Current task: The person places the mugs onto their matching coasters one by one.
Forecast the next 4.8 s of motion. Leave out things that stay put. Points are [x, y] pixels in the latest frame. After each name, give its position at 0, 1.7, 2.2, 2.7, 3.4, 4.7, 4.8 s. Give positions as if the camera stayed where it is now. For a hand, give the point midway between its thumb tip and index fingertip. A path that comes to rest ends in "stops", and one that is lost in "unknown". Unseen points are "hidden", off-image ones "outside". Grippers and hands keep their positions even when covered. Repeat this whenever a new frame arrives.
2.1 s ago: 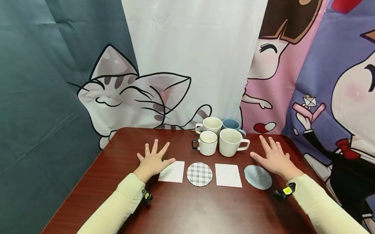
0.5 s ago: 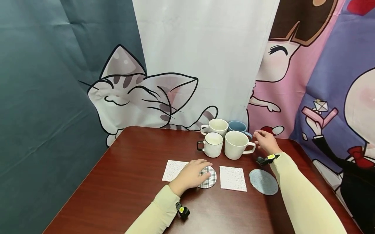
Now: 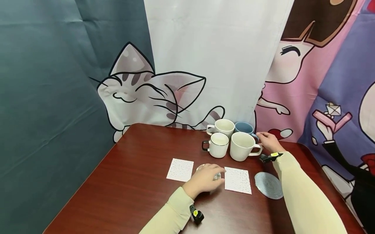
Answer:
blue mug: [244, 129] hidden hidden [247, 128] [252, 126] [270, 129] [273, 131]
left hand: [225, 176] [227, 183] [227, 184] [227, 183] [228, 184] [238, 186] [240, 186]

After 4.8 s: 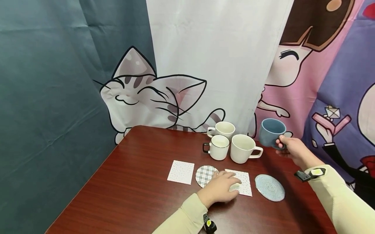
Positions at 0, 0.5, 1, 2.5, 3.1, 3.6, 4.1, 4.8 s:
blue mug: [272, 133] [278, 138] [283, 142] [288, 156] [282, 163] [280, 169] [280, 173] [277, 176]
left hand: [240, 188] [254, 192] [261, 194] [261, 199] [260, 199] unknown
right hand: [278, 140] [284, 147] [291, 152] [296, 168] [288, 176] [284, 181] [284, 185] [281, 189]

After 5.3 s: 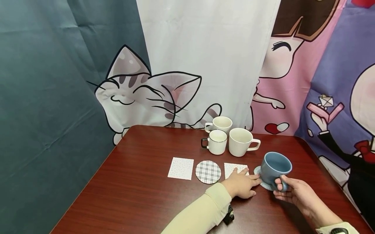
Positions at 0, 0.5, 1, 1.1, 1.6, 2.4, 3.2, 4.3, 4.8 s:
left hand: [261, 190] [261, 190] [261, 189] [261, 189] [261, 189] [261, 189] [234, 180] [227, 184] [227, 184]
right hand: [279, 181] [279, 181] [278, 182] [278, 182] [277, 181] [277, 181] [300, 175] [259, 132] [241, 133]

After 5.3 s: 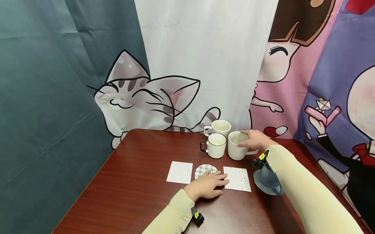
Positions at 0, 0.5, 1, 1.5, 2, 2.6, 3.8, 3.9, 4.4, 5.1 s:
right hand: [238, 139] [238, 142] [238, 138] [237, 138] [237, 141] [235, 141] [238, 155] [236, 154] [234, 150] [237, 151]

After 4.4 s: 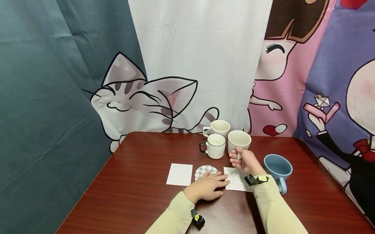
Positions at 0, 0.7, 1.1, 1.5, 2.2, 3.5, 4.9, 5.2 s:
large cream mug: [239, 144] [240, 144] [241, 143] [243, 145] [243, 155] [241, 163] stops
right hand: [234, 150] [236, 151] [238, 152] [241, 155] [242, 167] [244, 174] [247, 179] [248, 180]

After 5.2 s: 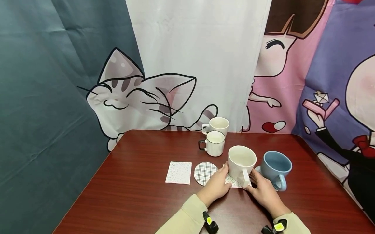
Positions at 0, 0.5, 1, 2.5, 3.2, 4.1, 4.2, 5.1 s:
left hand: [229, 174] [229, 174] [230, 175] [223, 160] [208, 144] [204, 143] [204, 143] [211, 151]
right hand: [247, 177] [248, 179] [248, 179] [255, 161] [241, 147] stops

